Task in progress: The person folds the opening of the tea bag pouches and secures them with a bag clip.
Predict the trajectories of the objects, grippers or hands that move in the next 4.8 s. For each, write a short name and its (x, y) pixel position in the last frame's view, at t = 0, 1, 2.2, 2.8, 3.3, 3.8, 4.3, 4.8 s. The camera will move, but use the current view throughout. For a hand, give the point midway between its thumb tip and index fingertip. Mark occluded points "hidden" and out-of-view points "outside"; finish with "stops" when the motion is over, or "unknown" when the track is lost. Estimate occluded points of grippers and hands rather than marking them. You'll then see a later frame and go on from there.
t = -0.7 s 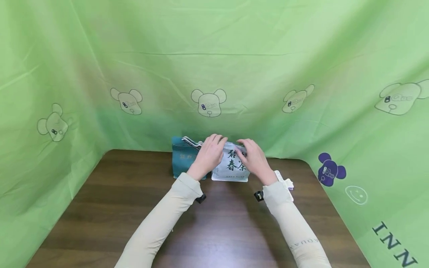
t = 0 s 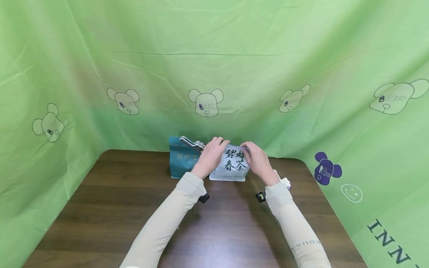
white tea pouch with green characters: (231, 163) (228, 173) (217, 183) stops
left hand: (236, 146) (233, 155) (235, 166) (243, 166) (245, 168) (244, 168) (231, 167) (230, 167)
right hand: (253, 148) (252, 156) (244, 171) stops

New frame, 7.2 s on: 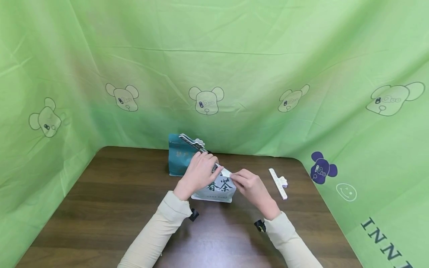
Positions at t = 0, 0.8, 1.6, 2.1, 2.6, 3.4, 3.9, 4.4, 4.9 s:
right hand: (242, 177) (235, 177) (231, 169) (232, 170) (229, 169) (230, 169) (231, 169) (233, 170) (234, 171)

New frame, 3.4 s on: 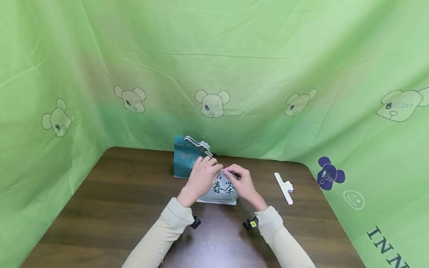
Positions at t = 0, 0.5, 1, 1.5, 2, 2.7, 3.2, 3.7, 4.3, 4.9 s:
right hand: (234, 173) (235, 172) (238, 173) (238, 174) (241, 174) (243, 175) (245, 177) (247, 177) (248, 178) (236, 173)

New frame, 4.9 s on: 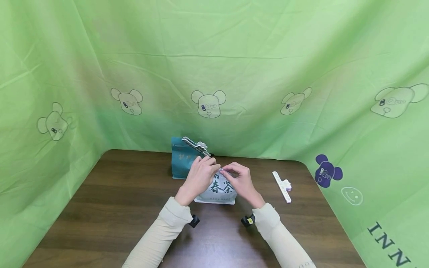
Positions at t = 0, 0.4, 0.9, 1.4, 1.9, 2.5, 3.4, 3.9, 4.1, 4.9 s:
right hand: (233, 172) (233, 172) (236, 173) (239, 174) (242, 176) (244, 177) (245, 176) (258, 171) (267, 170) (298, 179)

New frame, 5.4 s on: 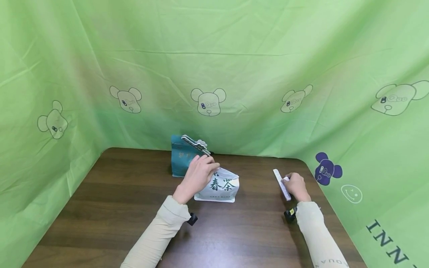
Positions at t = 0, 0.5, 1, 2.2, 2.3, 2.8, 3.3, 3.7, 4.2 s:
light purple bag clip: (283, 184) (280, 184) (277, 184) (251, 176) (249, 175) (247, 176) (248, 178) (247, 179) (238, 176)
right hand: (296, 180) (294, 181) (288, 178) (262, 172) (262, 172) (259, 174) (261, 176) (259, 178) (251, 175)

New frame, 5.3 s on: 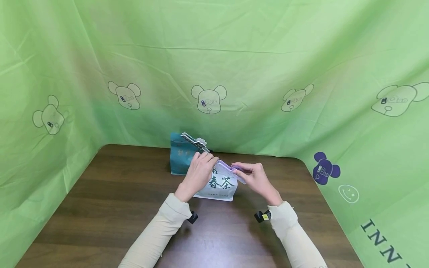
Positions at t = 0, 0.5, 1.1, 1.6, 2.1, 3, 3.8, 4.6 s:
light purple bag clip: (232, 171) (230, 168) (228, 166) (226, 167) (226, 166) (222, 164) stops
right hand: (244, 169) (242, 166) (239, 164) (239, 164) (239, 164) (234, 162) (234, 160) (230, 165)

